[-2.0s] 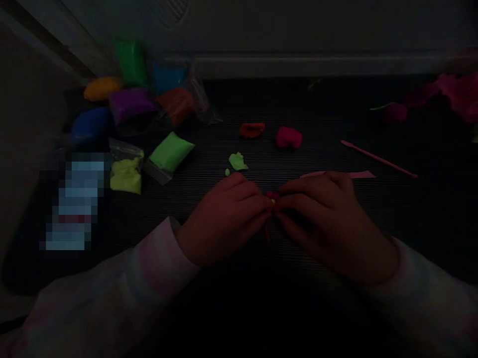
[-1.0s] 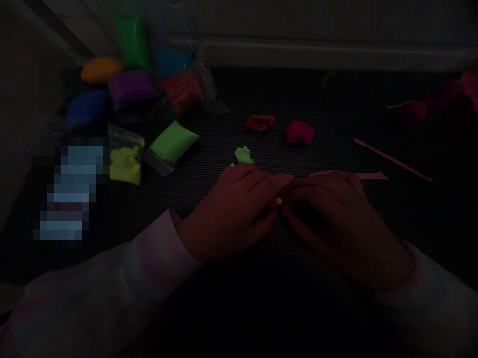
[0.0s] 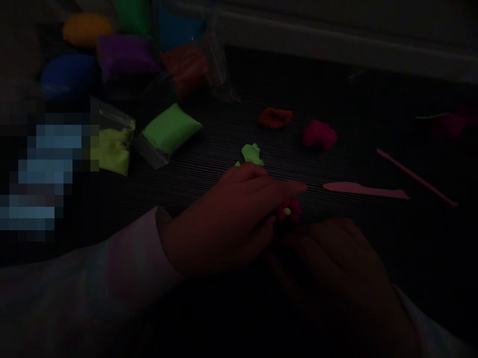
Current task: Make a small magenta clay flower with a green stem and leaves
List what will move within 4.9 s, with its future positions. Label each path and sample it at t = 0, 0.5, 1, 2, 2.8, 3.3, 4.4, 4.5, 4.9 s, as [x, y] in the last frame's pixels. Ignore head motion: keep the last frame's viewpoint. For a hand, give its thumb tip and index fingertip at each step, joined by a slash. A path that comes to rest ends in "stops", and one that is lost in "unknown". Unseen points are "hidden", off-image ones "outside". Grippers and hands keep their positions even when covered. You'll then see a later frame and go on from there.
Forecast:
small magenta clay flower: [288, 211] [287, 215] [285, 215] [285, 215] [283, 219] [283, 220] [285, 222] stops
left hand: [271, 217]/[306, 192] [275, 223]/[306, 196] [279, 227]/[307, 205] [282, 223]/[291, 216] [284, 219]/[290, 210] [285, 219]/[288, 208] [286, 218]/[289, 212] stops
right hand: [276, 253]/[279, 254] [301, 242]/[300, 241] [295, 242]/[295, 234] [297, 259]/[298, 256] [279, 306]/[279, 246] [282, 298]/[282, 243] [286, 294]/[278, 246] [283, 300]/[272, 253] [280, 303]/[274, 249]

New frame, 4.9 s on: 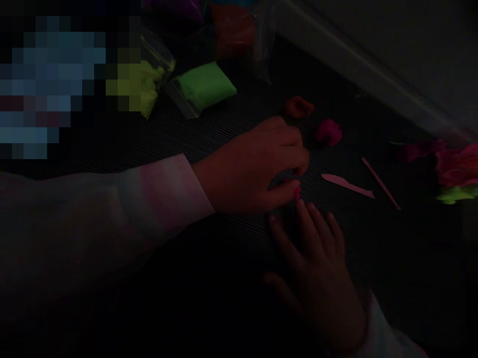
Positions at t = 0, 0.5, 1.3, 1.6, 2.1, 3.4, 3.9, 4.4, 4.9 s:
thin brownish clay stem: hidden hidden hidden [286, 218] [286, 218] [286, 218] [286, 218] [286, 218] [274, 221]
left hand: [300, 185]/[299, 183] [299, 186]/[297, 183] [301, 186]/[297, 181] [299, 186]/[297, 181] [300, 186]/[296, 181] [299, 184]/[297, 180] [300, 184]/[297, 180] [287, 185]/[310, 180] [277, 194]/[305, 177]
right hand: [268, 262]/[273, 218] [270, 260]/[272, 218] [273, 259]/[276, 217] [275, 257]/[278, 216] [268, 262]/[272, 219] [280, 253]/[285, 215] [277, 257]/[278, 219] [294, 251]/[313, 208] [284, 234]/[283, 228]

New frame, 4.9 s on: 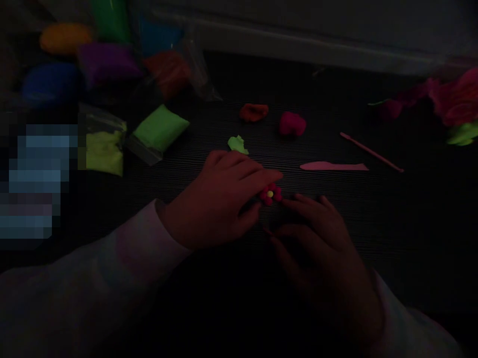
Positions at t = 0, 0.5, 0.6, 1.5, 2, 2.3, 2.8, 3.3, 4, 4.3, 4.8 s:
thin brownish clay stem: [267, 230] [282, 214] [283, 212] [283, 209] [286, 211] [281, 218] [280, 209] [277, 208] [281, 205] [283, 204] [285, 202]
left hand: [258, 204]/[280, 179] [263, 204]/[278, 185] [264, 207]/[278, 185] [268, 208]/[277, 192] [272, 210]/[279, 195] [271, 209]/[275, 200] [271, 210]/[274, 201] [271, 210]/[274, 202] [272, 210]/[275, 200] [272, 211]/[275, 200] [271, 212]/[278, 198]
right hand: [278, 241]/[276, 236] [291, 224]/[292, 215] [292, 222]/[292, 214] [288, 217]/[289, 210] [298, 224]/[298, 217] [291, 229]/[290, 223] [287, 220]/[288, 218] [284, 217]/[285, 217] [283, 223]/[277, 205] [283, 224]/[276, 207] [291, 212]/[286, 200]

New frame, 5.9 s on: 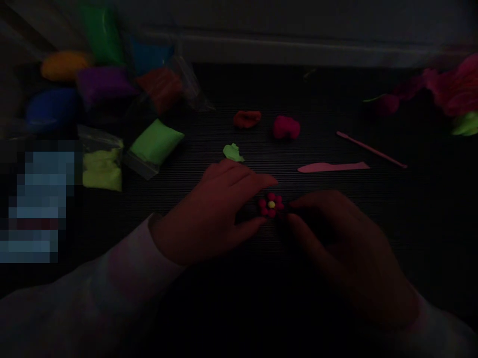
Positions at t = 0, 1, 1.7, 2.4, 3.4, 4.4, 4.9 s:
thin brownish clay stem: [287, 210] [284, 200] [282, 214] [283, 213] hidden hidden hidden
left hand: [262, 217]/[275, 186] [266, 218]/[272, 204] [273, 217]/[281, 208] [274, 218]/[282, 208] [265, 213]/[281, 198] [270, 217]/[283, 204] [268, 218]/[283, 203]
right hand: [291, 220]/[289, 209] [289, 203]/[277, 198] [289, 225]/[288, 219] [288, 224]/[290, 221] [278, 220]/[284, 209] stops

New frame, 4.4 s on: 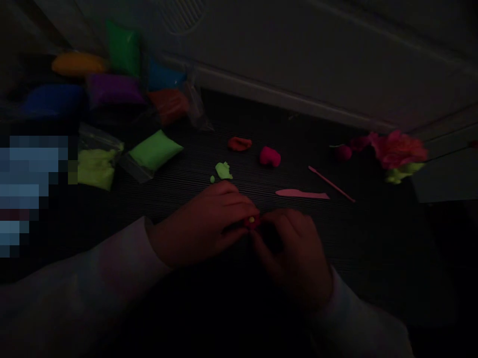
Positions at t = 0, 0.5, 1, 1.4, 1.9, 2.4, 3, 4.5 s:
left hand: [248, 230]/[260, 220] [246, 231]/[260, 220] [245, 232]/[262, 217] [247, 227]/[261, 217] [244, 224]/[259, 209] [240, 218]/[252, 204] [242, 216]/[247, 213] [243, 220]/[244, 217]
right hand: [256, 233]/[258, 224] [255, 232]/[259, 223] [256, 233]/[258, 224] [257, 233]/[258, 223] [255, 234]/[259, 223] [255, 235]/[261, 220] [257, 233]/[254, 222] [248, 230]/[249, 213]

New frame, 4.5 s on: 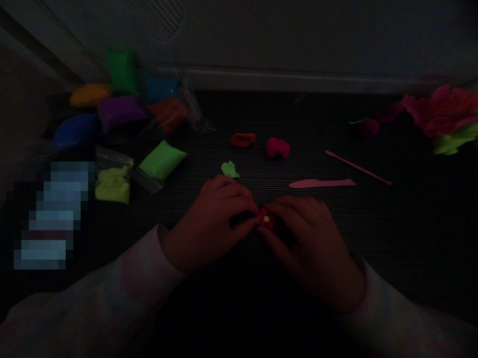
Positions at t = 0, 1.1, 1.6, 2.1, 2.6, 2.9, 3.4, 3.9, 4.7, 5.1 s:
left hand: [256, 220]/[257, 216] [226, 201]/[235, 194] [226, 202]/[233, 197] [221, 199]/[229, 197] [228, 202]/[232, 200] [240, 214]/[245, 210] [232, 208]/[238, 207] [251, 234]/[259, 227] [257, 227]/[266, 206] [256, 228]/[265, 209]
right hand: [263, 230]/[263, 211] [285, 202]/[282, 189] [288, 227]/[284, 210] [299, 229]/[284, 224] [293, 231]/[281, 223] [296, 228]/[283, 222] [298, 224]/[287, 220] [288, 227]/[282, 220] [285, 227]/[274, 224] [279, 233]/[268, 225]

